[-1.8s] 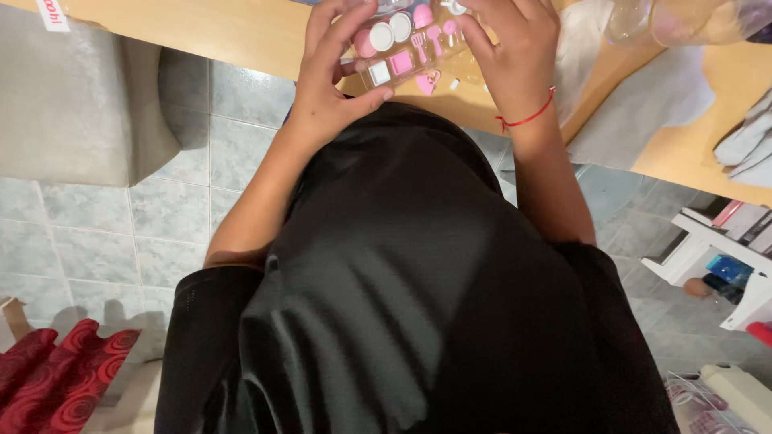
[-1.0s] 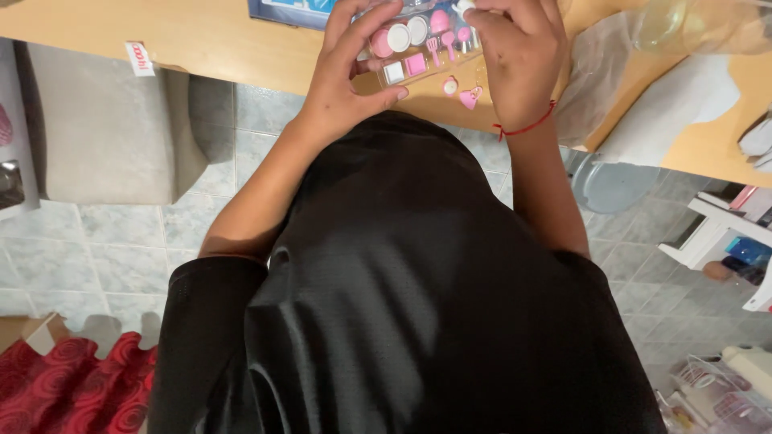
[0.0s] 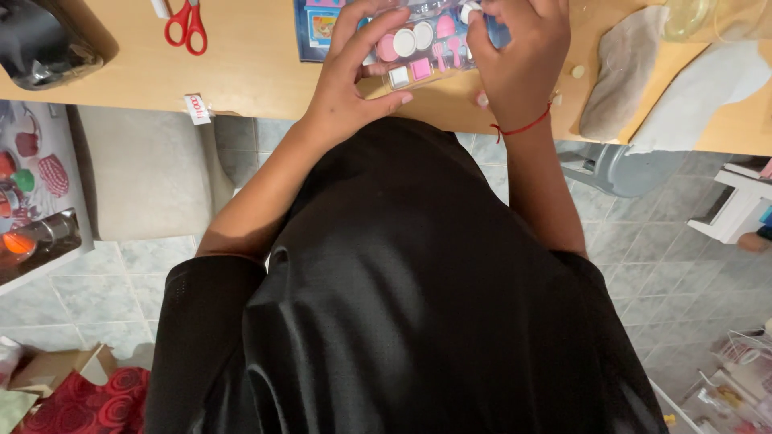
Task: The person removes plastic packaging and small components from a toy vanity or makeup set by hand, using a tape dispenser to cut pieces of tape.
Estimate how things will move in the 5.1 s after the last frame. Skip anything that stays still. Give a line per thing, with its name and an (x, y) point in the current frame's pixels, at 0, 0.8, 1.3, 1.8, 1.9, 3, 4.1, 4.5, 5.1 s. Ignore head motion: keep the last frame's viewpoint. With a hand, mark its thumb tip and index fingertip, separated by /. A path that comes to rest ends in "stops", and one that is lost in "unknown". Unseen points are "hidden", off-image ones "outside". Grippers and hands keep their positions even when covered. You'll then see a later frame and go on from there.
clear plastic tray of pink and white toy accessories: (427, 47) (424, 27) stops
small white toy cup: (470, 12) outside outside outside outside outside outside outside outside
left hand: (413, 89)/(406, 19) (405, 76)/outside (409, 74)/outside (410, 77)/outside (409, 76)/outside (409, 72)/outside (406, 75)/outside stops
right hand: (485, 13)/(488, 17) (481, 12)/outside (476, 2)/outside outside/(485, 4) (478, 1)/outside (489, 9)/(476, 4) (484, 16)/(479, 19) (472, 15)/(476, 21) outside/(486, 9)

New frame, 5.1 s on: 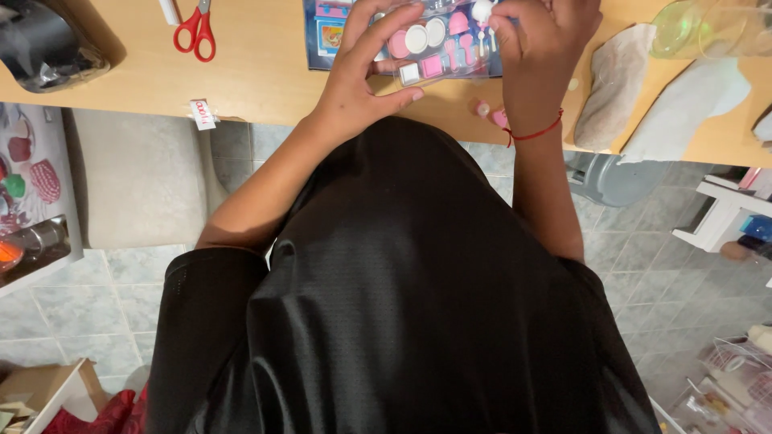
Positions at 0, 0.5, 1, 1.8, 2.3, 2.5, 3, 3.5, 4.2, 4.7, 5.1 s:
clear plastic tray of pink and white toy accessories: (439, 42) (440, 42) (438, 42) (442, 45) (441, 43) (442, 45) (441, 43) (446, 44) (446, 46) (438, 60) (426, 72)
small white toy cup: (482, 11) (484, 10) (483, 10) (485, 17) (484, 11) (483, 14) (483, 13) (490, 17) (489, 20) (476, 29) (461, 44)
left hand: (422, 89)/(421, 14) (420, 88)/(422, 13) (422, 87)/(421, 13) (423, 95)/(424, 19) (422, 93)/(423, 16) (423, 95)/(423, 19) (422, 92)/(421, 16) (427, 95)/(427, 20) (428, 94)/(429, 21) (423, 103)/(428, 38) (412, 115)/(409, 54)
right hand: (494, 12)/(495, 24) (482, 28)/(492, 24) (478, 27)/(492, 29) (494, 26)/(497, 37) (497, 16)/(499, 22) (496, 19)/(494, 24) (501, 21)/(496, 21) (504, 40)/(510, 26) (507, 34)/(506, 25) (474, 39)/(487, 33) (488, 52)/(476, 41)

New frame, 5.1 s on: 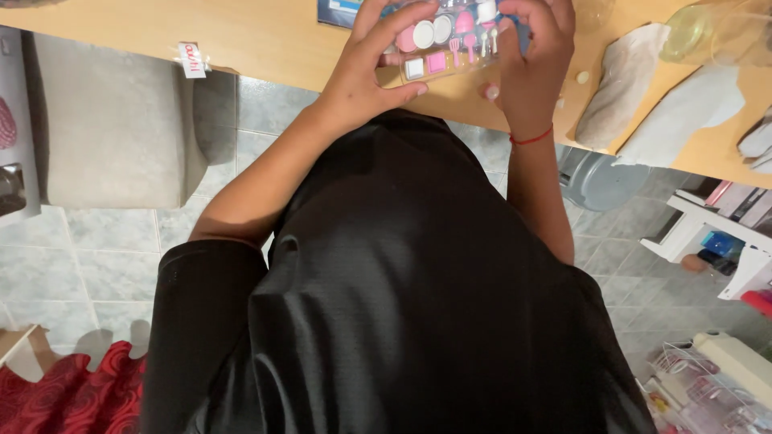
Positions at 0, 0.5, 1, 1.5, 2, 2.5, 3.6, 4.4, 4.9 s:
clear plastic tray of pink and white toy accessories: (445, 39) (451, 64) (459, 61) (506, 76) (538, 93) (559, 106) (588, 107) (558, 101) (549, 103)
small white toy cup: (486, 11) (490, 41) (496, 37) (545, 49) (575, 67) (593, 80) (615, 82) (591, 79) (584, 86)
left hand: (424, 85)/(433, 11) (431, 106)/(441, 40) (437, 105)/(451, 38) (490, 115)/(507, 57) (529, 129)/(543, 80) (553, 141)/(566, 101) (562, 139)/(540, 150) (528, 119)/(515, 78) (526, 109)/(520, 99)
right hand: (512, 24)/(500, 11) (493, 51)/(503, 57) (506, 49)/(509, 47) (546, 58)/(552, 49) (579, 66)/(580, 63) (586, 79)/(595, 77) (653, 80)/(630, 64) (590, 99)/(608, 82) (572, 101)/(577, 79)

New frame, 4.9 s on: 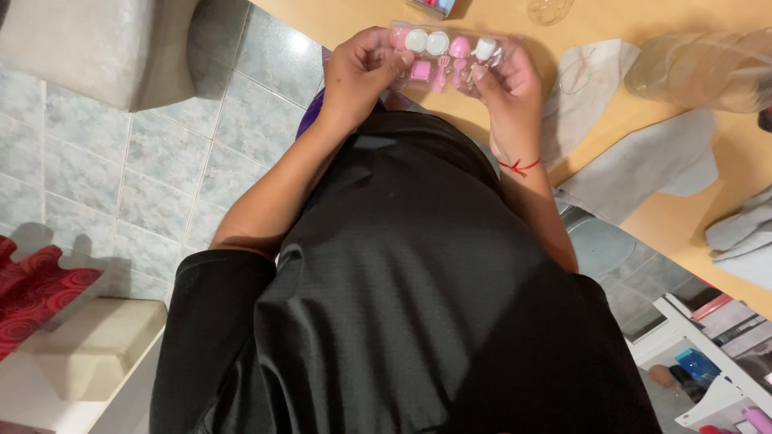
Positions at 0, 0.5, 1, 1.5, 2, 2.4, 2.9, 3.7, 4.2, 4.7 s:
clear plastic tray of pink and white toy accessories: (444, 59) (441, 69) (435, 72) (440, 66) (417, 71) (356, 20) outside outside outside outside
small white toy cup: (485, 49) (480, 65) (477, 91) (490, 67) (461, 99) (400, 70) outside outside outside outside
left hand: (413, 54)/(410, 42) (412, 66)/(408, 59) (398, 56)/(404, 48) (400, 60)/(387, 29) (363, 48)/(368, 52) outside outside outside outside outside
right hand: (472, 67)/(485, 43) (469, 75)/(476, 58) (468, 77)/(474, 71) (470, 81)/(490, 56) (462, 116)/(470, 74) (408, 52)/(401, 47) outside outside outside outside

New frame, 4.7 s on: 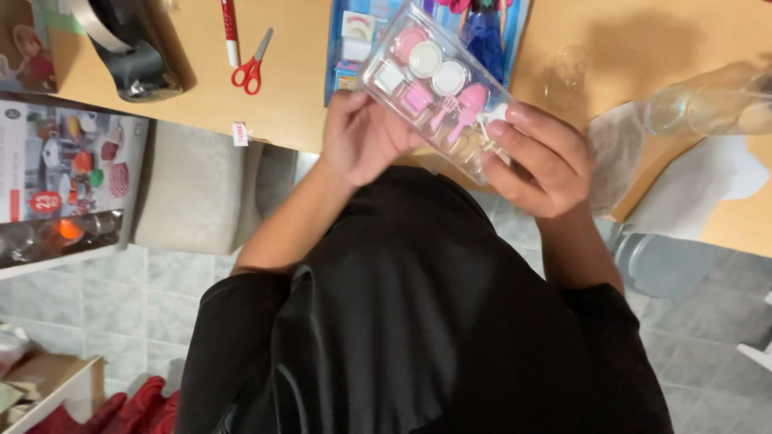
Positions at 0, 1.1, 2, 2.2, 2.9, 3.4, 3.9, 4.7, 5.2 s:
clear plastic tray of pink and white toy accessories: (444, 94) (452, 136) (468, 144) (470, 145) (459, 137) (462, 139) (462, 137) (456, 135) (446, 139)
small white toy cup: (496, 119) (482, 145) (497, 132) (499, 131) (490, 117) (495, 117) (495, 115) (488, 114) (474, 126)
left hand: (370, 92)/(421, 61) (431, 129)/(455, 111) (444, 160)/(411, 145) (449, 162)/(444, 141) (443, 161)/(434, 137) (448, 163)/(439, 139) (449, 165)/(441, 141) (445, 161)/(434, 137) (429, 162)/(413, 164)
right hand: (481, 142)/(487, 152) (507, 152)/(502, 156) (543, 150)/(532, 138) (549, 150)/(537, 136) (487, 173)/(477, 133) (504, 159)/(486, 124) (508, 155)/(486, 126) (515, 157)/(498, 140) (511, 144)/(497, 112)

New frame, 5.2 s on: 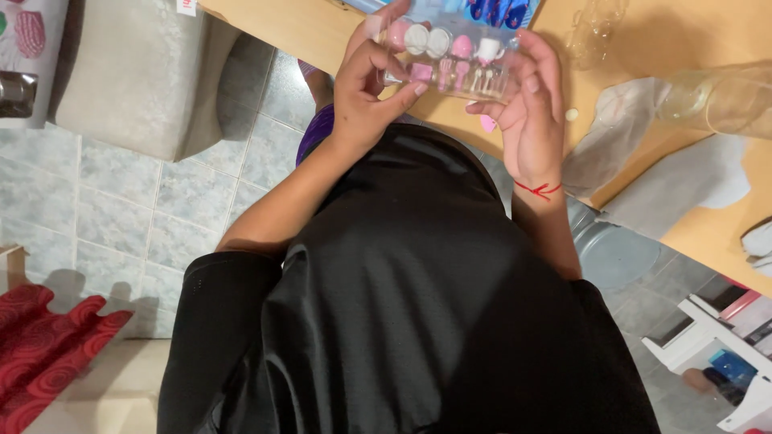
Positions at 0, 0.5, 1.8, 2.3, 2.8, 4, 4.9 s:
clear plastic tray of pink and white toy accessories: (451, 58) (448, 64) (403, 89) (359, 60) (313, 31) stops
small white toy cup: (489, 49) (486, 59) (434, 88) (389, 64) (351, 32) stops
left hand: (424, 80)/(404, 79) (397, 62)/(378, 14) (373, 77)/(367, 75) (325, 38)/(297, 47) outside outside outside
right hand: (529, 78)/(521, 37) (486, 93)/(507, 48) (424, 103)/(440, 75) (389, 79)/(395, 52) (391, 68)/(405, 40) outside outside

